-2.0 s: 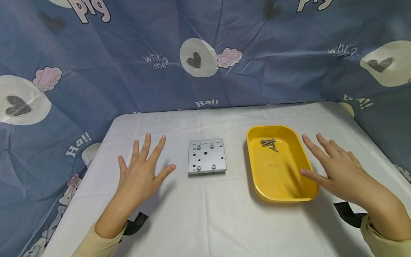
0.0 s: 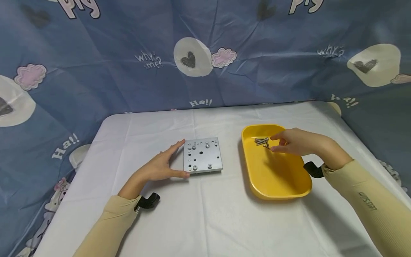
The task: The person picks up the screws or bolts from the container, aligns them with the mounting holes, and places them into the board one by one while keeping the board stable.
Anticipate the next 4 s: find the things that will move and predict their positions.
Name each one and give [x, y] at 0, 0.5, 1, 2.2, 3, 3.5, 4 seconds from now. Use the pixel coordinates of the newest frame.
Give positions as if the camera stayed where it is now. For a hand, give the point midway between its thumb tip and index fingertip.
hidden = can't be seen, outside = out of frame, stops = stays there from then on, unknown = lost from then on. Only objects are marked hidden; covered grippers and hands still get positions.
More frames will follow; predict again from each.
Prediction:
small metal screw: [268, 148] hidden hidden hidden [261, 158] stops
right hand: [267, 146] [263, 150] [261, 152] [258, 156] stops

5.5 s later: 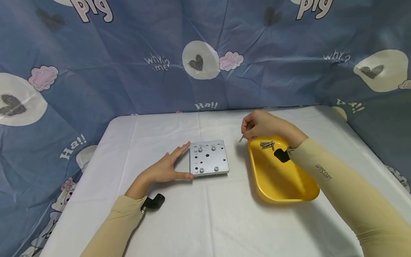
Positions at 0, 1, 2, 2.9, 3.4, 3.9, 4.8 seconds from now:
small metal screw: [241, 138] [221, 140] [218, 142] [218, 143] stops
right hand: [240, 137] [218, 136] [214, 138] [214, 139] [214, 141] [215, 142] [230, 132]

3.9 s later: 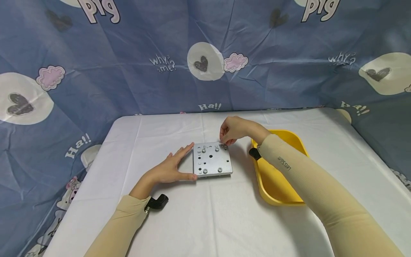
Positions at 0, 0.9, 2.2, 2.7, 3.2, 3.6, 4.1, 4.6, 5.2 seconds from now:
right hand: [218, 142] [233, 133] [270, 149] [272, 151] [271, 151] [270, 153] stops

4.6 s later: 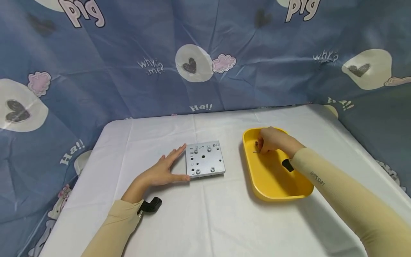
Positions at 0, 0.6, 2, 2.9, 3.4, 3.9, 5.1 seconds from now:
small metal screw: [256, 152] hidden [256, 143] [243, 133] [234, 136] [226, 140] [218, 146]
right hand: [258, 152] [258, 152] [254, 143] [240, 130] [230, 133] [223, 139] [213, 144]

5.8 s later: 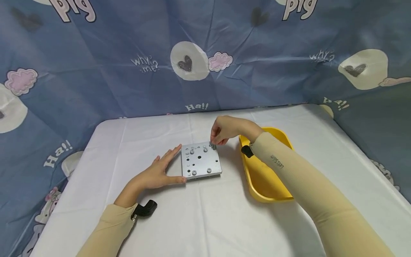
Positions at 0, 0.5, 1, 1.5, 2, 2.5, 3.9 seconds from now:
right hand: [210, 144] [208, 144] [208, 145] [208, 145] [210, 146] [214, 145] [229, 141]

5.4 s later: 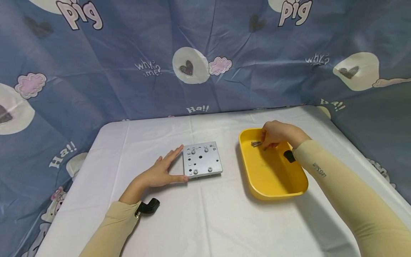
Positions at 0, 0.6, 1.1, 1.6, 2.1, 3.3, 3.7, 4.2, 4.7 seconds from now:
small metal screw: [265, 148] hidden hidden hidden hidden [254, 137] [245, 136] [236, 133] [219, 137]
right hand: [258, 146] [264, 148] [262, 149] [261, 150] [261, 150] [252, 139] [245, 137] [234, 134] [218, 138]

